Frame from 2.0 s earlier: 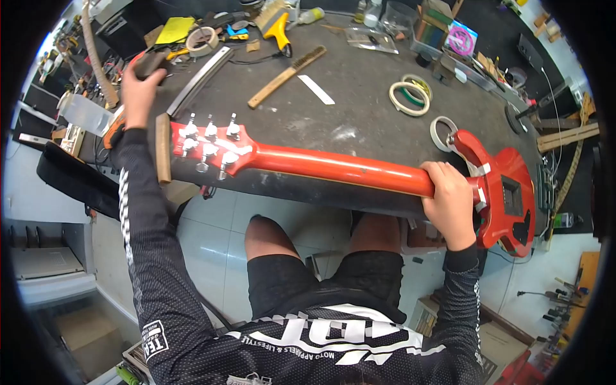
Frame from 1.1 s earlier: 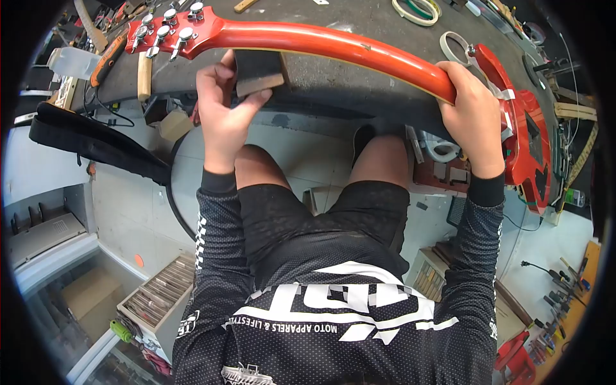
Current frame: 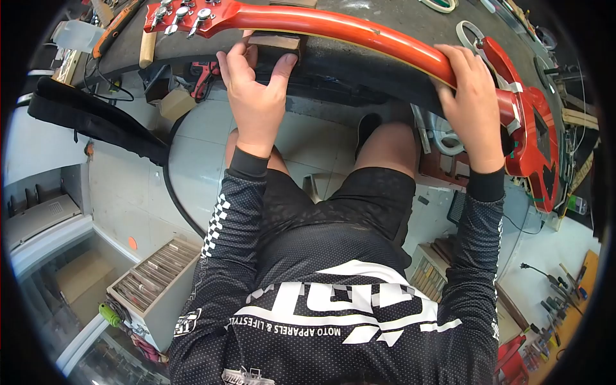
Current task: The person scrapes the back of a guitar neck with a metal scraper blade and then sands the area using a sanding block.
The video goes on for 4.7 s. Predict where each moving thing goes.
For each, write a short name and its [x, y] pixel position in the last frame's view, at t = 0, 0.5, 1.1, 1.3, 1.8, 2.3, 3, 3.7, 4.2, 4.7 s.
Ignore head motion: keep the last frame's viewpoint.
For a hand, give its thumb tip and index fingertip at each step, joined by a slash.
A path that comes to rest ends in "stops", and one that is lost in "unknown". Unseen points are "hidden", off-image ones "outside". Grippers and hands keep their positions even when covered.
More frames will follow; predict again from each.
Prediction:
wooden neck support block: [277, 37] [287, 22] stops
metal scraper blade: outside outside outside outside outside outside [359, 24] [357, 28] [359, 29] [366, 33]
left hand: [294, 59]/[253, 37] [305, 144]/[294, 119] [319, 206]/[320, 197] [316, 207]/[317, 210] [315, 192]/[312, 191] [312, 145]/[307, 143] [350, 38]/[357, 52] [348, 50]/[354, 58] [356, 47]/[360, 56] [361, 50]/[368, 61]
right hand: [443, 76]/[440, 49] [390, 49]/[384, 36] outside outside outside outside [358, 4]/[350, 13] [360, 12]/[353, 14] [363, 17]/[357, 16] [367, 20]/[363, 21]

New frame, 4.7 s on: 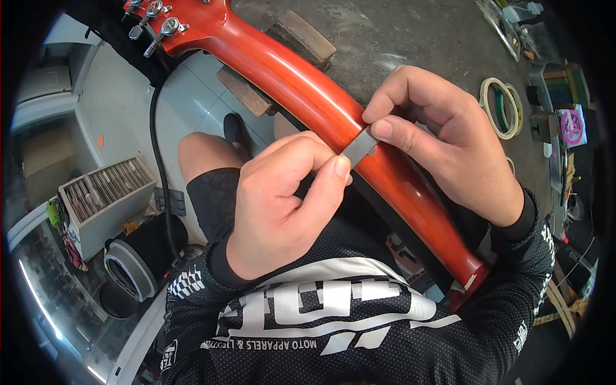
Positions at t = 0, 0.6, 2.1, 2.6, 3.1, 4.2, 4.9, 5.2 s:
metal scraper blade: [358, 148] [334, 118] [357, 137] [360, 183] [387, 172] [380, 161] [379, 159] [372, 157]
left hand: [335, 163]/[337, 177] [305, 138]/[314, 155] [332, 151]/[334, 164] [359, 213]/[337, 173] [363, 192]/[358, 209] [357, 172]/[358, 194] [354, 172]/[358, 196] [344, 165]/[352, 189]
right hand: [376, 129]/[374, 120] [374, 111]/[363, 75] [372, 121]/[371, 111] [409, 161]/[408, 151] [422, 167]/[426, 139] [392, 135]/[412, 152] [391, 136]/[412, 153] [385, 130]/[407, 150]

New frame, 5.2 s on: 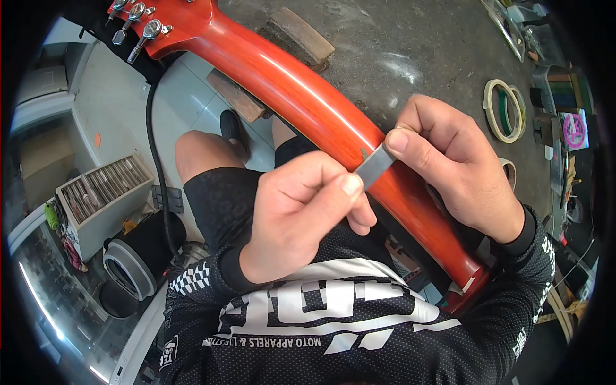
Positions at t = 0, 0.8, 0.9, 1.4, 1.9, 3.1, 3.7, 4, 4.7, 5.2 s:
metal scraper blade: [373, 167] [378, 168] [378, 168] [369, 168] [384, 166] [381, 167] [363, 161] [353, 182] [351, 154] [355, 141]
left hand: [344, 174]/[352, 197] [350, 177]/[358, 199] [350, 177]/[358, 199] [342, 176]/[351, 198] [354, 180]/[362, 198] [350, 177]/[355, 197] [331, 165]/[340, 190] [270, 163]/[335, 206] [320, 177]/[323, 169] [332, 162]/[341, 119]
right hand: [387, 138]/[409, 157] [392, 139]/[417, 158] [390, 138]/[415, 157] [385, 138]/[409, 158] [401, 135]/[420, 158] [398, 140]/[421, 158] [383, 131]/[403, 150] [395, 146]/[403, 157] [425, 99]/[386, 91] [373, 111]/[375, 122]

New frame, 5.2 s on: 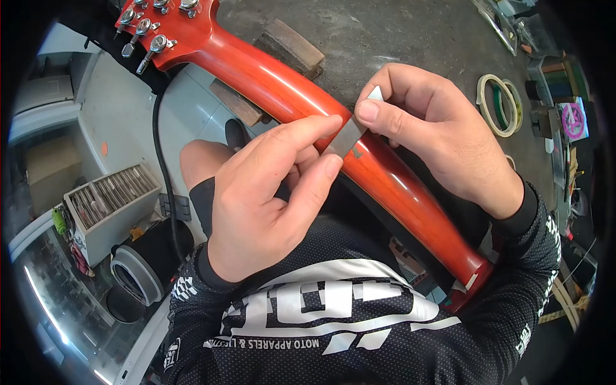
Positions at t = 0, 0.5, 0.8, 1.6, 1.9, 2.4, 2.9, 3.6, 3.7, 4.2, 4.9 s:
red electric guitar: [359, 157] [359, 157] [359, 157] [359, 157] [359, 157] [350, 149] [356, 149] [396, 197] [396, 197] [396, 197] [349, 150]
metal scraper blade: [345, 140] [347, 137] [349, 137] [348, 137] [350, 143] [259, 98] [291, 106] [359, 163] [378, 150] [480, 51] [477, 48]
left hand: [324, 160]/[331, 120] [324, 159]/[337, 117] [325, 160]/[339, 122] [324, 156]/[340, 121] [323, 166]/[339, 131] [201, 146]/[225, 90] [268, 161]/[253, 99] [333, 198]/[356, 169] [346, 182]/[370, 151] [308, 188]/[321, 164] unknown
right hand: [359, 110]/[364, 121] [356, 110]/[362, 119] [357, 112]/[365, 122] [361, 110]/[366, 121] [361, 121]/[369, 129] [351, 145]/[357, 113] [345, 160]/[350, 107] [428, 190]/[443, 177] [479, 160]/[475, 149] [517, 58]/[519, 48] [357, 175]/[377, 122]

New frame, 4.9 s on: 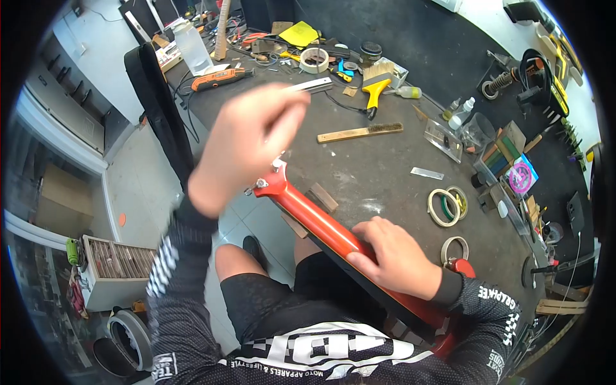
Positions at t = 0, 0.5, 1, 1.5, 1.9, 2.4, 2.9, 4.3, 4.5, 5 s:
long aluminum sanding block: [306, 87] [294, 92] [299, 142] [310, 243] [343, 254] [343, 245] [338, 255] [336, 254] [336, 246] [339, 249]
left hand: [294, 121]/[300, 104] [281, 105]/[280, 88] unknown

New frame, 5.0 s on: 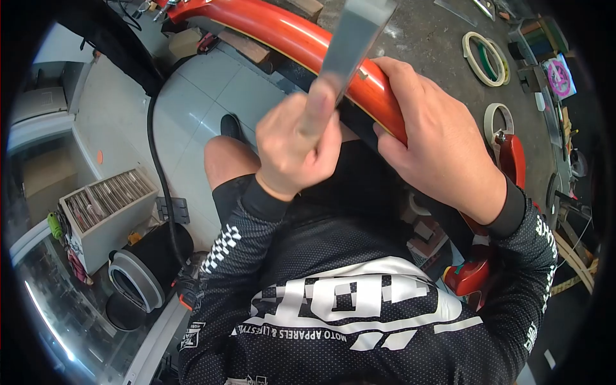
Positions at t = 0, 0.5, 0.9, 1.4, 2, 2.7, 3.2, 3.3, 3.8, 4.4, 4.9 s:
long aluminum sanding block: [333, 77] [333, 76] [344, 91] [353, 32] [346, 52] [336, 42] [328, 76] [333, 67] [274, 64] [362, 30] [343, 81]
left hand: [324, 113]/[314, 72] [328, 117]/[329, 72] [328, 128]/[334, 72] [327, 105]/[340, 35] [323, 124]/[344, 56] [318, 119]/[333, 53] [321, 121]/[333, 62] [321, 126]/[326, 63] [289, 100]/[228, 25] [317, 120]/[332, 51] [314, 142]/[334, 72]
right hand: [395, 128]/[384, 71] [390, 126]/[382, 64] [388, 130]/[381, 67] [382, 132]/[375, 68] [378, 132]/[373, 70] [376, 130]/[373, 68] [377, 130]/[374, 66] [378, 131]/[372, 63] [389, 134]/[353, 90] [377, 131]/[377, 71] [377, 129]/[381, 71]

